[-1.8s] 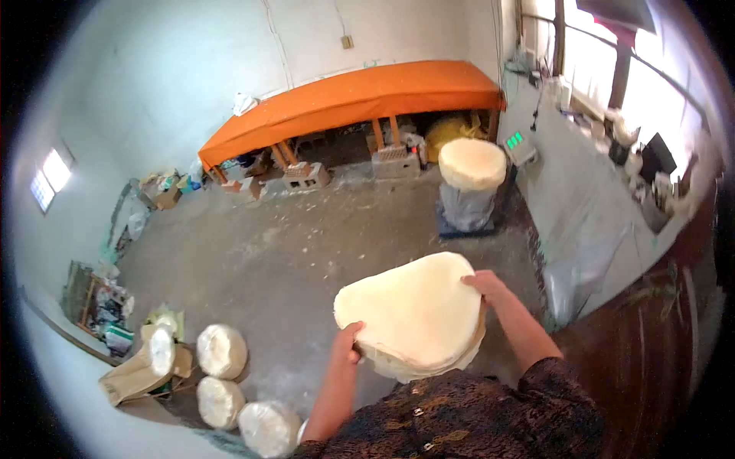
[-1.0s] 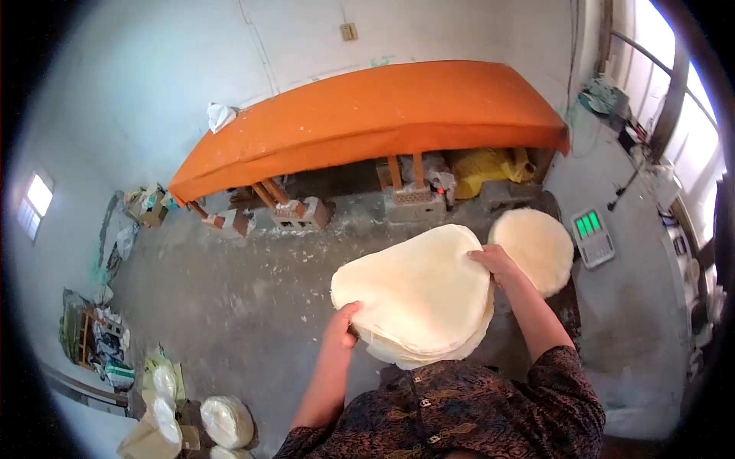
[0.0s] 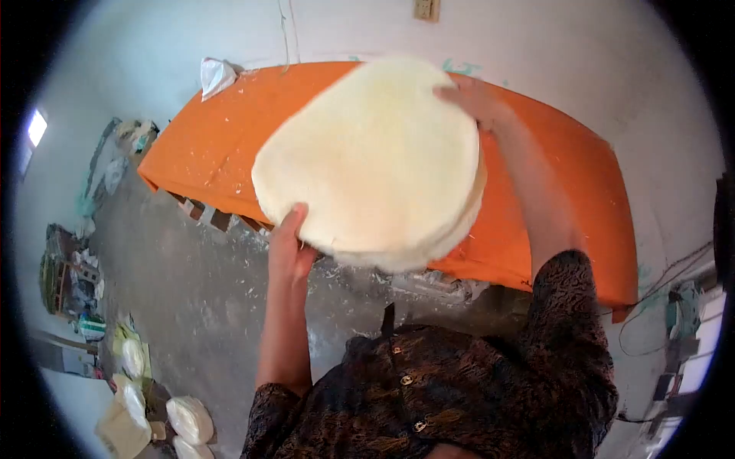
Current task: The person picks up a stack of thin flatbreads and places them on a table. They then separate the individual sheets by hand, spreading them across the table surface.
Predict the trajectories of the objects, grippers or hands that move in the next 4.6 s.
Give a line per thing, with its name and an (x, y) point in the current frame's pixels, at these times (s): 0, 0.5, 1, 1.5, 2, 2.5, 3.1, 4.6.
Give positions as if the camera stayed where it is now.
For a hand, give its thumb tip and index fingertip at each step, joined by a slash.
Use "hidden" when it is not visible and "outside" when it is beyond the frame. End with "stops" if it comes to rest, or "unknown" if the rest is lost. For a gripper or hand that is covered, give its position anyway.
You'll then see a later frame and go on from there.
thin round flatbread: hidden hidden hidden hidden hidden hidden (361, 150) (579, 116)
left hand: (302, 205)/(305, 196) (328, 236)/(337, 245) (301, 231)/(311, 237) (296, 216)/(303, 219) (310, 189)/(319, 189) (306, 196)/(313, 196) (306, 194)/(314, 195) (316, 199)/(316, 202)
right hand: (437, 94)/(437, 93) (393, 136)/(403, 135) (328, 185)/(331, 157) (335, 163)/(335, 153) (339, 165)/(341, 156) (334, 174)/(338, 163) (334, 169)/(339, 168) (609, 137)/(606, 145)

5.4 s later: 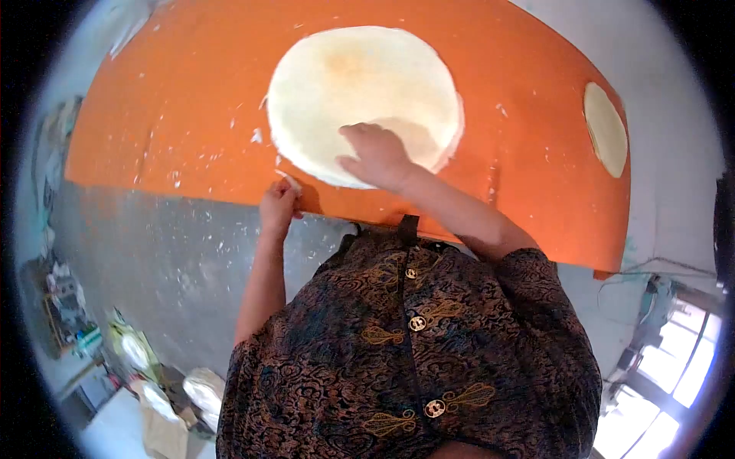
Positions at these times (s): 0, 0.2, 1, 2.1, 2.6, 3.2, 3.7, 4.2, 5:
thin round flatbread: hidden hidden (350, 105) (599, 140) (575, 186) stops
thin round flatbread: hidden hidden hidden hidden hidden hidden (353, 103) (527, 18) (519, 59)
left hand: (293, 188)/(294, 192) (292, 188)/(293, 192) (289, 189)/(290, 194) (300, 187)/(299, 191) (297, 188)/(295, 192) (289, 188)/(289, 193) (291, 188)/(292, 191) (293, 186)/(293, 190) (266, 171)/(271, 167)
right hand: (345, 159)/(346, 134) (315, 180)/(312, 147) (325, 149)/(332, 148) (634, 202)/(629, 198) (525, 150)/(527, 149) (324, 169)/(329, 148) (333, 146)/(339, 145) (602, 21)/(603, 21) (318, 170)/(325, 140)

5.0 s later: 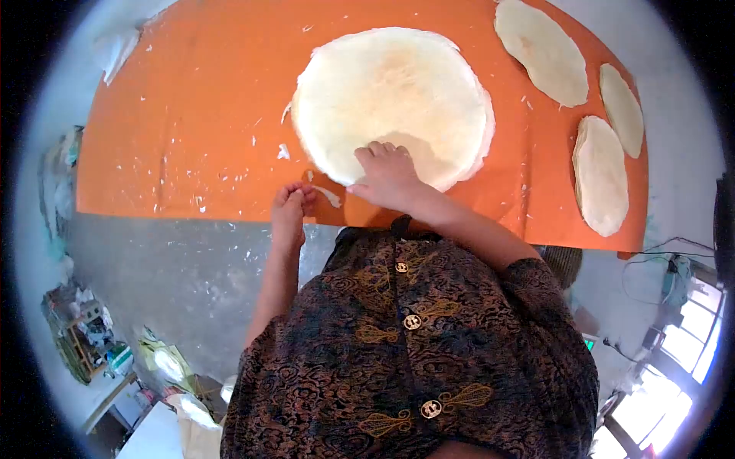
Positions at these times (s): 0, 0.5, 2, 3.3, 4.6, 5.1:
stack of thin flatbreads: (392, 109) (392, 109) (392, 108) (394, 109) (274, 116) (278, 118)
thin round flatbread: hidden (351, 112) (366, 101) (382, 91) (422, 113) (422, 113)
left hand: (301, 191)/(305, 185) (313, 159)/(319, 160) (334, 147)/(328, 146) (325, 139)/(333, 138) (182, 149)/(197, 135) (197, 148)/(202, 134)
right hand: (359, 187)/(362, 155) (348, 172)/(353, 158) (356, 154)/(368, 158) (354, 133)/(359, 132) (192, 169)/(209, 140) (210, 153)/(218, 150)

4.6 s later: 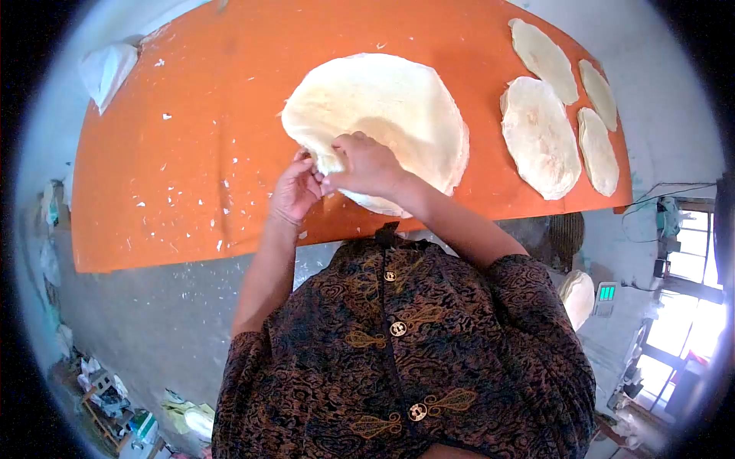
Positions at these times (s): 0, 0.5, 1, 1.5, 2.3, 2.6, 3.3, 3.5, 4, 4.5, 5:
stack of thin flatbreads: (379, 129) (372, 129) (378, 136) (382, 126) (375, 126) (374, 127) (373, 128) (333, 143) (276, 158) (275, 158) (263, 158)
thin round flatbread: (377, 126) (375, 125) (403, 38) outside (454, 13) stops
thin round flatbread: hidden hidden hidden hidden hidden (376, 127) (375, 127) (390, 92) outside outside outside
left hand: (307, 158)/(315, 144) (325, 157)/(316, 142) (317, 170)/(313, 158) (319, 168)/(314, 155) (324, 153)/(330, 144) (331, 153)/(332, 141) (332, 156)/(331, 150) (286, 154)/(296, 150) (207, 195)/(213, 187) (205, 199)/(216, 191) (203, 193)/(216, 180)
right hand: (332, 179)/(343, 147) (347, 163)/(346, 160) outside (515, 23)/(514, 26) (352, 177)/(359, 154) (347, 173)/(357, 152) (359, 150)/(366, 146) (407, 58)/(396, 60) unknown

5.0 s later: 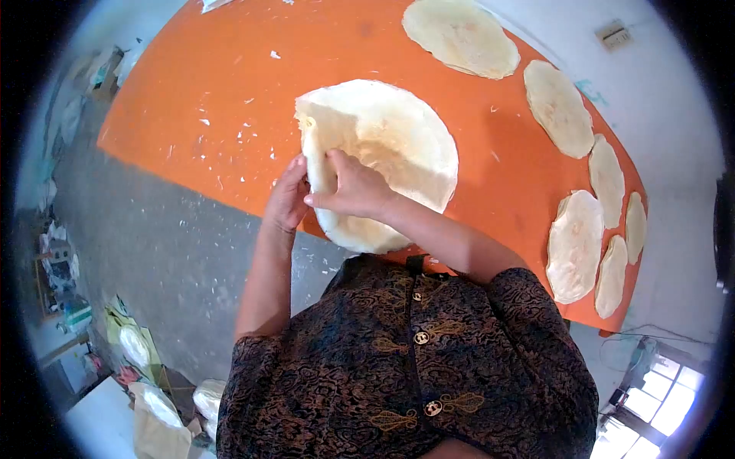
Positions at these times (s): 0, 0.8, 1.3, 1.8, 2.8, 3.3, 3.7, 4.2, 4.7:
stack of thin flatbreads: (379, 161) (381, 161) (379, 161) (379, 161) (326, 150) (329, 149) (318, 141) (323, 144) (325, 144)
thin round flatbread: hidden (378, 157) (379, 156) (379, 157) (491, 194) stops
left hand: (304, 156)/(319, 151) (320, 165)/(321, 155) (315, 165)/(318, 159) (314, 163)/(318, 159) (258, 159)/(263, 151) (260, 160)/(266, 151) (240, 116)/(256, 114) (239, 124)/(251, 122) (249, 133)/(257, 128)
right hand: (317, 199)/(336, 157) (330, 182)/(332, 165) (335, 177)/(333, 172) (336, 174)/(345, 152) (536, 260)/(537, 264) (482, 255)/(488, 252) (272, 158)/(291, 134) (234, 152)/(262, 125) (260, 142)/(273, 129)

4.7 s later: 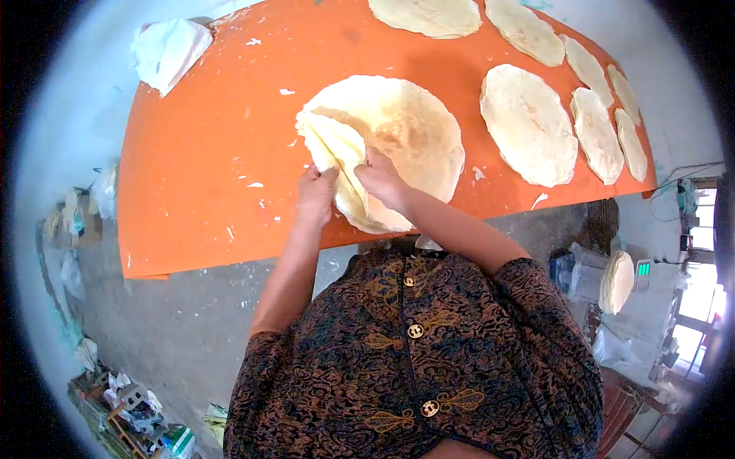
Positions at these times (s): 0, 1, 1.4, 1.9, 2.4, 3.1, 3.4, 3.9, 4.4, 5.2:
stack of thin flatbreads: (386, 149) (337, 167) (336, 168) (333, 169) (263, 113) (355, 149) stops
thin round flatbread: (385, 146) (505, 89) outside (319, 28) stops
left hand: (338, 165)/(338, 158) (259, 183)/(264, 178) (259, 182)/(262, 176) (263, 182)/(266, 177) (262, 27)/(276, 13) (496, 246)/(488, 239) (520, 189)/(516, 192) (523, 153)/(519, 160) (513, 153)/(496, 143) (591, 158)/(584, 158)
right hand: (356, 168)/(355, 152) outside outside (451, 115)/(449, 124) (508, 180)/(505, 178) (544, 303)/(541, 305) (548, 323)/(545, 323) (555, 313)/(552, 313) (577, 287)/(574, 289) (602, 286)/(600, 288)

